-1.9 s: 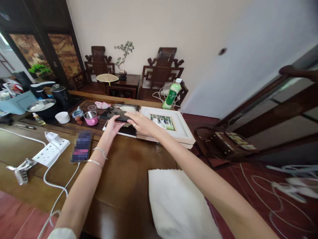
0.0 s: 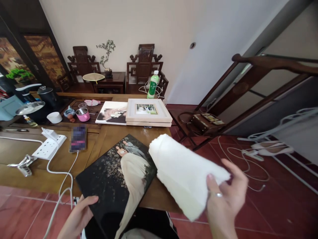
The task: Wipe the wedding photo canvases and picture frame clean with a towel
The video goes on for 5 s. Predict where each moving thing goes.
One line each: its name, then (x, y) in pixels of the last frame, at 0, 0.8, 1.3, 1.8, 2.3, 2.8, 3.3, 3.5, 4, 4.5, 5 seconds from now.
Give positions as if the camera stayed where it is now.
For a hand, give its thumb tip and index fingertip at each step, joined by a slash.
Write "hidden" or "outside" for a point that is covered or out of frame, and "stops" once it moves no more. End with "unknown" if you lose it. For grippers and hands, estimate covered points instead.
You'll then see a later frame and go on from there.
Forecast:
dark wedding photo canvas: (119, 175) (124, 162) (139, 161) stops
white folded towel: (171, 168) (173, 169) (183, 154) (169, 149) (166, 148) (164, 161) (161, 144) (164, 160) (163, 145) (171, 180) (162, 143)
left hand: (98, 195)/(99, 186) (106, 170)/(102, 162) (114, 160)/(108, 155) (114, 156)/(108, 151) (113, 161)/(113, 149) (115, 161)/(116, 150) stops

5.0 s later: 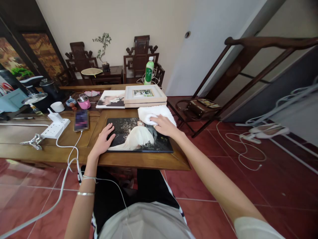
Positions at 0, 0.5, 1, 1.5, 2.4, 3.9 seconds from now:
white folded towel: (157, 117) (165, 149) (150, 116) (145, 137) (135, 124) (154, 134)
right hand: (157, 126)/(148, 123) (170, 170)/(156, 169) (147, 126)/(138, 121) (146, 155)/(133, 151) (131, 138)/(121, 133) (153, 151)/(142, 149)

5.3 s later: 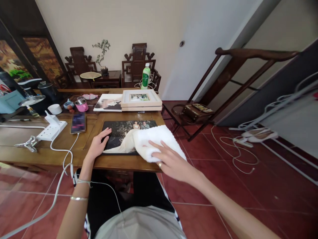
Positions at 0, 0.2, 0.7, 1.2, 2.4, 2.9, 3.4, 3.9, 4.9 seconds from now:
white folded towel: (157, 143) (155, 122) (162, 146) (155, 120) (151, 142) (150, 121) (143, 148) (144, 120) (136, 125)
right hand: (160, 161)/(150, 160) (153, 131)/(146, 129) (164, 166)/(157, 169) (150, 128)/(144, 126) (149, 160)/(138, 158) (144, 130)/(138, 127) (143, 167)/(134, 168) (135, 127)/(132, 124) (127, 135)/(122, 130)

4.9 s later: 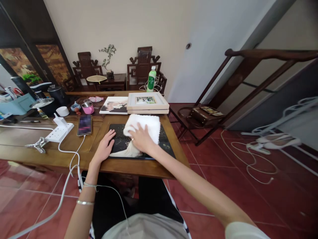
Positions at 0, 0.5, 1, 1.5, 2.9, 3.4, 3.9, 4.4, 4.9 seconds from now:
white folded towel: (143, 128) (151, 137) (127, 142) (161, 134) (161, 137) (161, 128) (163, 136) (164, 134) (163, 133)
left hand: (115, 139)/(118, 133) (115, 140)/(118, 133) (107, 136)/(111, 128) (117, 140)/(118, 134) (117, 139)/(118, 132) (117, 139)/(118, 132) (117, 139)/(116, 130) (117, 138)/(118, 131) (117, 139)/(119, 133)
right hand: (133, 138)/(128, 133) (148, 151)/(140, 150) (122, 161)/(114, 159) (152, 144)/(145, 142) (159, 154)/(153, 156) (155, 137)/(150, 137) (160, 148)/(154, 149) stops

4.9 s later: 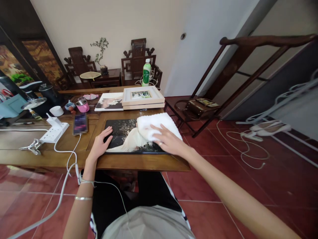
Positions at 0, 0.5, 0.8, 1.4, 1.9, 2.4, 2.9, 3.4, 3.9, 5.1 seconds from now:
white folded towel: (158, 127) (161, 134) (158, 142) (153, 139) (150, 123) (141, 147) (144, 118) (135, 144) (133, 121) (131, 145)
left hand: (113, 136)/(115, 130) (113, 135)/(115, 129) (113, 136)/(115, 129) (113, 135)/(115, 129) (113, 136)/(115, 130) (112, 135)/(114, 130) (113, 136)/(115, 130) (113, 136)/(115, 130) (113, 135)/(115, 130) (106, 132)/(109, 124)
right hand: (156, 140)/(152, 142) (156, 146)/(150, 147) (157, 160)/(151, 163) (148, 149)/(140, 149) (144, 134)/(139, 133) (138, 166)/(129, 166) (135, 125)/(132, 123) (133, 162)/(124, 161) (125, 133)/(120, 131) (131, 165)/(121, 167)

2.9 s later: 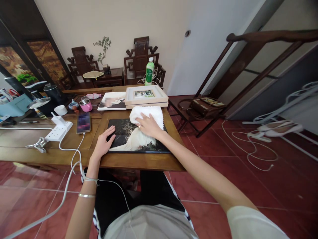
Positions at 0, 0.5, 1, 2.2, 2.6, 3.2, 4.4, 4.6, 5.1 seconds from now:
white folded towel: (147, 118) (138, 143) (136, 121) (134, 144) (155, 126) (139, 119) (163, 129) (160, 147) (161, 117)
left hand: (116, 135)/(117, 129) (116, 135)/(118, 129) (116, 134)/(118, 129) (109, 131)/(112, 123) (116, 136)/(117, 129) stops
right hand: (138, 124)/(135, 122) (136, 161)/(127, 160) (128, 132)/(123, 130) (134, 164)/(124, 166) (146, 133)/(142, 133) (131, 123)/(127, 123) (155, 140)/(152, 139) (159, 164)/(154, 168) (152, 123)/(149, 122)

